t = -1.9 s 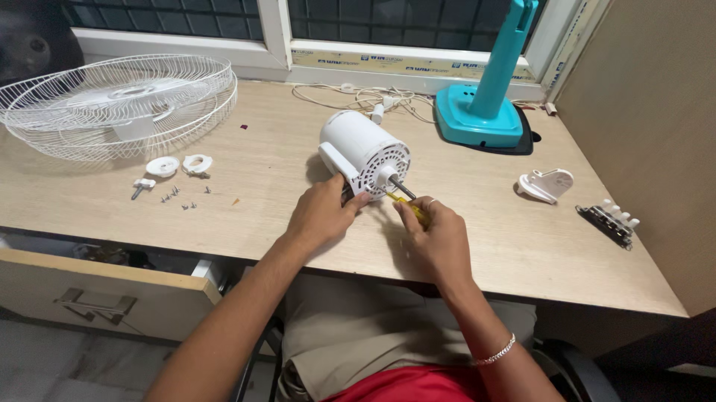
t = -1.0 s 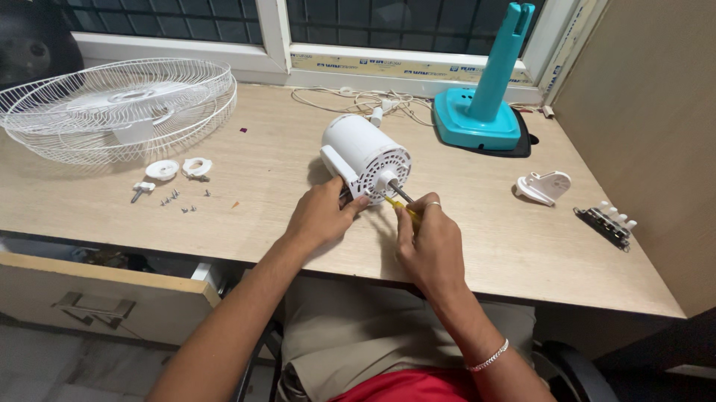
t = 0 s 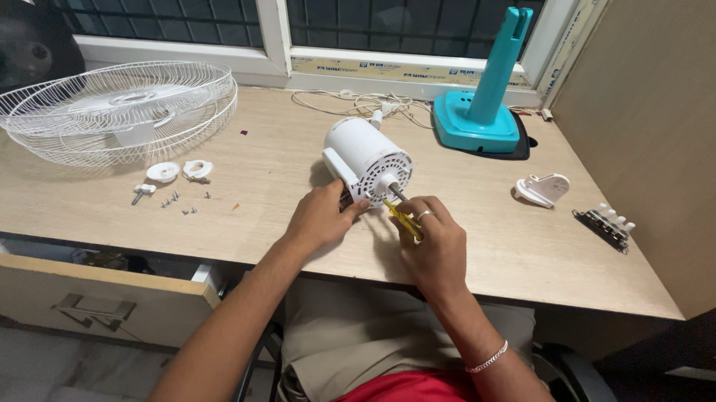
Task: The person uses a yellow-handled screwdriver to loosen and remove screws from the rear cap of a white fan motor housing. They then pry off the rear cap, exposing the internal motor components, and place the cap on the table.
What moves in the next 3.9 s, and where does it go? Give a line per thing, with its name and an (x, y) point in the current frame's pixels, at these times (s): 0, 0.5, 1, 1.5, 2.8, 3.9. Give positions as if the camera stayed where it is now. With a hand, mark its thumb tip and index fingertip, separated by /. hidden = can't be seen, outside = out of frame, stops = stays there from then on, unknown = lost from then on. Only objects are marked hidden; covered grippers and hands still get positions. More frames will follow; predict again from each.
right hand: (396, 220)/(401, 210) (397, 219)/(400, 206) (394, 216)/(398, 202) (403, 213)/(411, 211) (402, 223)/(408, 197) (412, 217)/(411, 199)

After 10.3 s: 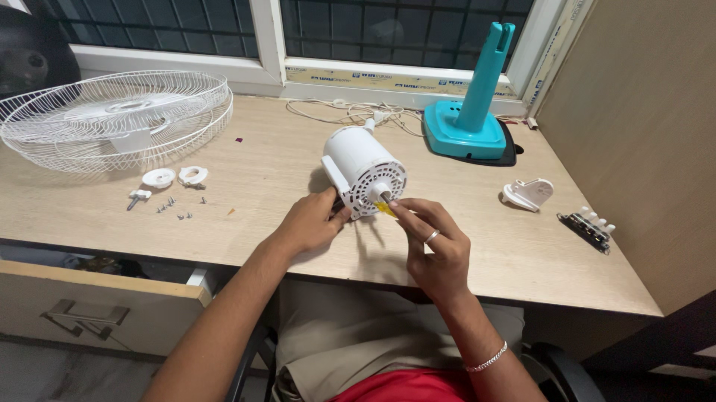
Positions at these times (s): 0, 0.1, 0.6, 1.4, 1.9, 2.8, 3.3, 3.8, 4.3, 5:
white fan motor housing: (364, 170) (363, 169) (363, 170) (378, 180) stops
yellow-handled screwdriver: (386, 209) (384, 207) (400, 209) (450, 189) (447, 206) (422, 220) stops
left hand: (350, 210)/(340, 203) (350, 211)/(340, 206) (349, 211)/(339, 203) (356, 218)/(349, 206) (344, 180)/(324, 171) (367, 223)/(369, 206) (368, 222)/(365, 208) (368, 225)/(368, 210) (370, 220)/(361, 208) (370, 219)/(361, 209)
right hand: (402, 221)/(390, 201) (394, 227)/(389, 202) (410, 215)/(413, 199) (467, 197)/(471, 193) (443, 211)/(453, 207) (405, 213)/(408, 204) (403, 215)/(397, 213) (402, 218)/(394, 218) stops

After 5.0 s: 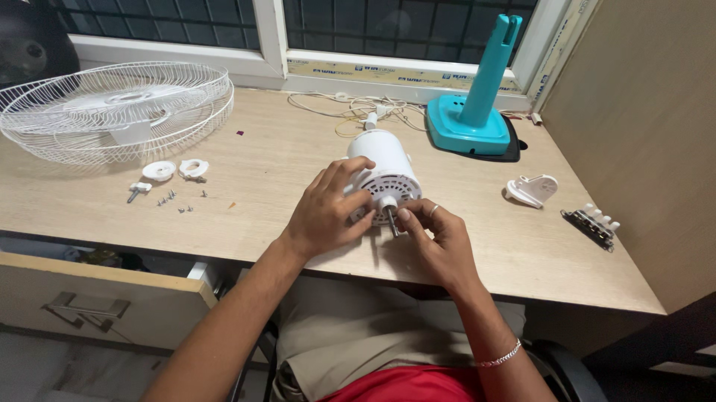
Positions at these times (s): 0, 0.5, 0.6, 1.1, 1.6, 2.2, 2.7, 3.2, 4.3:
right hand: (402, 214)/(396, 214) (402, 214)/(396, 215) (402, 215)/(396, 216) (392, 230)/(392, 214) (388, 232)/(400, 204) (392, 229)/(398, 208) (391, 229)/(398, 208) (392, 228)/(398, 208) (434, 197)/(414, 195)

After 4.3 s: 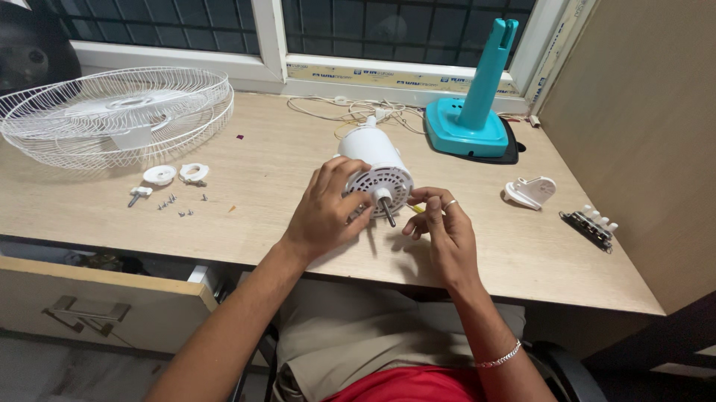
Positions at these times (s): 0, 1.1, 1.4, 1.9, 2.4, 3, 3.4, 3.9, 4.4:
small metal screw: hidden (390, 211) (352, 225) hidden hidden hidden hidden (198, 201) (198, 201)
left hand: (370, 212)/(366, 200) (398, 219)/(401, 203) (351, 231)/(351, 218) (183, 185)/(178, 173) (194, 198)/(189, 191) (196, 198)/(190, 191) (206, 173)/(199, 166) (387, 164)/(379, 163) (379, 205)/(386, 167)
right hand: (433, 199)/(413, 197) (405, 211)/(407, 207) (358, 228)/(357, 220) (266, 271)/(256, 263) (272, 273)/(267, 266) (271, 275)/(266, 267) (276, 274)/(270, 267) (422, 191)/(428, 187) (418, 226)/(427, 213)

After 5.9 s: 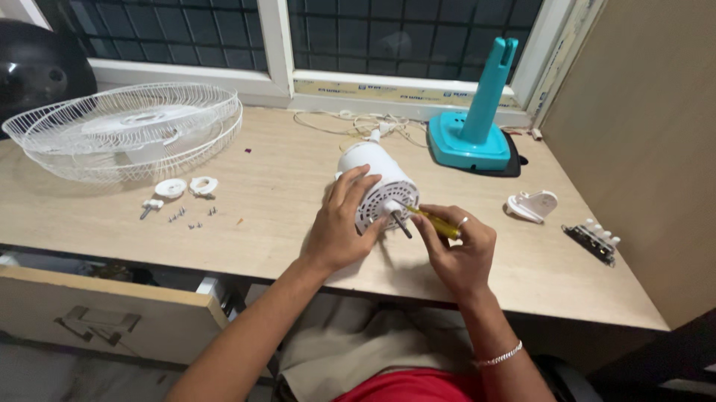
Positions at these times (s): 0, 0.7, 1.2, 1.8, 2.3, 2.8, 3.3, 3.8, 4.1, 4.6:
yellow-handled screwdriver: (435, 222) (426, 222) (425, 224) (423, 224) (427, 215) (428, 215) (421, 217) (414, 215) (423, 219) (431, 221)
right hand: (417, 216)/(422, 206) (408, 218)/(413, 210) (408, 226)/(409, 211) (415, 229)/(406, 211) (415, 219)/(427, 210) (415, 211)/(429, 208) (414, 218)/(420, 206) (421, 223)/(404, 206) (422, 226)/(400, 209) (413, 216)/(440, 197)

